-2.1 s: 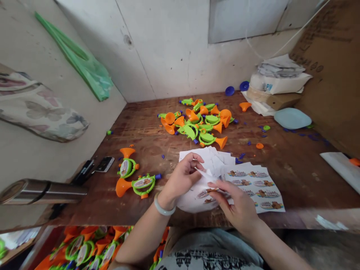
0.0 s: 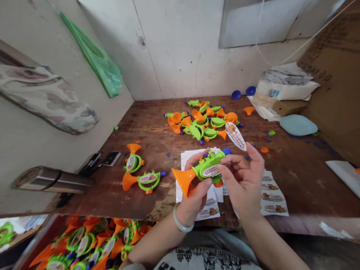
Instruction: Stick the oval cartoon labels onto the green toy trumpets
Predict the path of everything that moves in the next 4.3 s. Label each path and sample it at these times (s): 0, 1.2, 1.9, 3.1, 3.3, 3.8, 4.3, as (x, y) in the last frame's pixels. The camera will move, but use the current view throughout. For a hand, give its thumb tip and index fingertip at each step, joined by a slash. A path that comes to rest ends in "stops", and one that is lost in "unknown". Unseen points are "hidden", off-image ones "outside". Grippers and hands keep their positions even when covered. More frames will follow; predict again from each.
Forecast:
green toy trumpet with orange bell: (207, 167) (210, 158) (213, 150) (215, 154) (215, 154) (214, 153) (210, 152)
oval cartoon label: (211, 171) (213, 164) (213, 156) hidden hidden hidden hidden
oval cartoon label: (236, 136) (235, 129) (242, 118) (215, 156) (215, 156) (215, 154) (212, 153)
left hand: (213, 179)/(201, 156) (210, 169)/(202, 154) (210, 157)/(207, 146) (215, 167)/(209, 149) (213, 164)/(208, 150) (212, 163)/(207, 152) (208, 160)/(203, 149)
right hand: (221, 166)/(243, 144) (220, 159)/(242, 142) (228, 147)/(256, 127) (224, 157)/(226, 155) (223, 157)/(224, 155) (222, 153)/(221, 154) (226, 149)/(240, 139)

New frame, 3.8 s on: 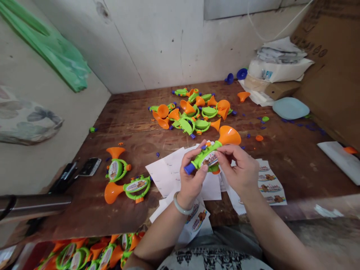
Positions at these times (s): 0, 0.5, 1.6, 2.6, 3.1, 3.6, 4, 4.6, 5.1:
green toy trumpet with orange bell: (209, 156) (206, 156) (172, 139) (178, 111) (162, 127) (122, 174) stops
white sheet of cartoon labels: (192, 218) (192, 218) (190, 218) (190, 180) (181, 184) (192, 175) (201, 200) (201, 204) (204, 202)
oval cartoon label: (211, 158) (209, 157) (168, 139) (174, 110) (161, 126) (137, 154) (119, 176) stops
oval cartoon label: hidden hidden hidden hidden hidden hidden hidden (251, 192) (222, 173)
left hand: (207, 165)/(200, 152) (203, 163)/(195, 150) (161, 145)/(159, 134) (168, 116)/(168, 105) (149, 126)/(146, 117) (138, 165)/(112, 154) (193, 170)/(196, 165) (182, 162)/(185, 159) (190, 161)/(191, 158)
right hand: (219, 152)/(217, 152) (223, 146)/(238, 133) (209, 209)/(208, 206) (219, 173)/(215, 164) (190, 177)/(189, 162) (207, 168)/(207, 154) (218, 192)/(208, 187) (247, 201)/(252, 202) (227, 195)/(230, 179)

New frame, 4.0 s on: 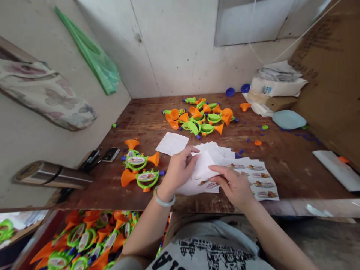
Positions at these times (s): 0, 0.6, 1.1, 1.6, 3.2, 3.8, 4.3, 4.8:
green toy trumpet with orange bell: (207, 129) (207, 129) (207, 129) (207, 129) (200, 155) (206, 160) stops
white sheet of cartoon labels: (201, 173) (201, 176) (203, 171) (206, 163) (197, 146) stops
oval cartoon label: hidden (212, 180) (214, 181) (228, 188) (198, 144) (207, 159) stops
oval cartoon label: hidden (239, 169) (219, 157) (246, 180) (245, 135) (229, 135) (227, 134) (224, 132)
left hand: (197, 156)/(199, 153) (189, 150)/(191, 148) (195, 151)/(196, 149) (206, 147)/(208, 144) (200, 158)/(196, 145) (205, 165)/(202, 150) (204, 165)/(201, 151) (204, 161)/(198, 155)
right hand: (215, 174)/(208, 170) (237, 178)/(237, 171) (222, 176)/(224, 158) (236, 187)/(236, 178) (207, 168)/(226, 140) (216, 158)/(232, 137) (215, 156)/(230, 136) (213, 155)/(227, 137)

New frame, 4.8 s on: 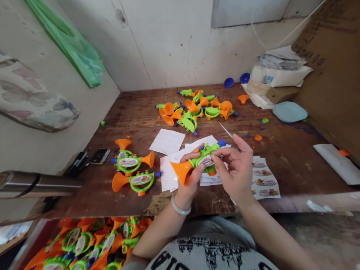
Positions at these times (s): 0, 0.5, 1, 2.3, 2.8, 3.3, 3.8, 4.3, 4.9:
green toy trumpet with orange bell: (204, 159) (204, 157) (219, 146) (198, 161) (199, 161) (199, 160) (200, 161) (165, 165) (140, 167)
white sheet of cartoon labels: (194, 150) (194, 150) (194, 150) (194, 150) (194, 150) (194, 150) (194, 150) (194, 150) (199, 158)
white sheet of cartoon labels: (258, 179) (258, 179) (258, 179) (258, 179) (258, 179) (258, 179) (258, 179) (248, 178) (248, 179)
oval cartoon label: (226, 131) (250, 125) (241, 123) (204, 164) (203, 164) (201, 164) (200, 166) (170, 167) (140, 167)
left hand: (204, 165)/(196, 157) (202, 165)/(196, 157) (212, 167)/(204, 149) (201, 174)/(196, 151) (202, 174)/(197, 150) (200, 168)/(196, 152) (199, 171)/(194, 153) unknown
right hand: (214, 157)/(230, 137) (219, 149)/(244, 133) (215, 151)/(239, 132) (207, 158)/(207, 157) (206, 159)/(205, 158) (205, 157)/(204, 156) (209, 151)/(230, 127) (249, 187)/(240, 176) (259, 188)/(244, 184)

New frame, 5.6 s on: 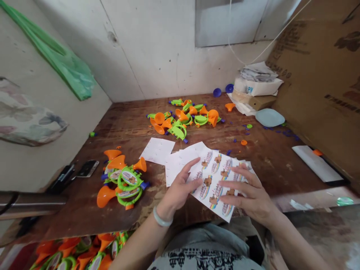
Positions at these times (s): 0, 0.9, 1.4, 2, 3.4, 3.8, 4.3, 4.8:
green toy trumpet with orange bell: (178, 130) (178, 130) (178, 130) (178, 130) (178, 169) (182, 170) (182, 168) (178, 168)
white sheet of cartoon labels: (217, 182) (193, 180) (185, 180) (178, 171) (180, 187) stops
oval cartoon label: hidden hidden hidden (180, 176) (194, 152) (180, 172) stops
oval cartoon label: hidden (199, 178) (173, 243) (193, 168) (213, 116) (204, 134) (204, 135) (204, 131)
left hand: (201, 174)/(201, 162) (188, 184)/(190, 187) (169, 170)/(175, 173) (172, 173)/(178, 175) (172, 174)/(167, 160) (179, 188)/(166, 167) (181, 184)/(167, 164) (175, 179)/(165, 167)
right hand: (232, 192)/(222, 196) (213, 176)/(210, 172) (184, 230)/(180, 237) (195, 179)/(184, 180) (201, 150)/(227, 122) (189, 170)/(215, 143) (189, 169)/(215, 144) (189, 164)/(211, 140)

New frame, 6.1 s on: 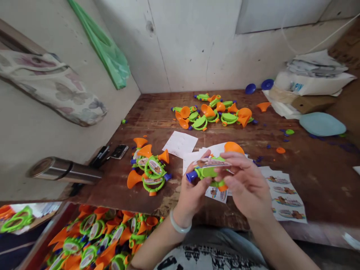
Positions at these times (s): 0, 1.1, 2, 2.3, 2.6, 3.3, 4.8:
green toy trumpet with orange bell: (211, 168) (214, 168) (173, 162) (143, 165) (139, 165) stops
white sheet of cartoon labels: (215, 189) (215, 189) (215, 189) (211, 177) (213, 172) (201, 169) (207, 168)
oval cartoon label: (214, 163) (216, 171) (159, 166) (147, 166) (138, 165) stops
oval cartoon label: hidden hidden hidden hidden hidden (211, 170) (218, 104)
left hand: (213, 179)/(206, 160) (212, 177)/(208, 163) (177, 175)/(177, 167) (157, 175)/(156, 161) (177, 183)/(165, 166) (210, 178)/(204, 167) (199, 165)/(186, 151)
right hand: (223, 180)/(226, 164) (224, 165)/(227, 165) (226, 158)/(231, 144) (221, 176)/(218, 157) (229, 160)/(227, 150) (217, 176)/(215, 174) (215, 134)/(218, 115)

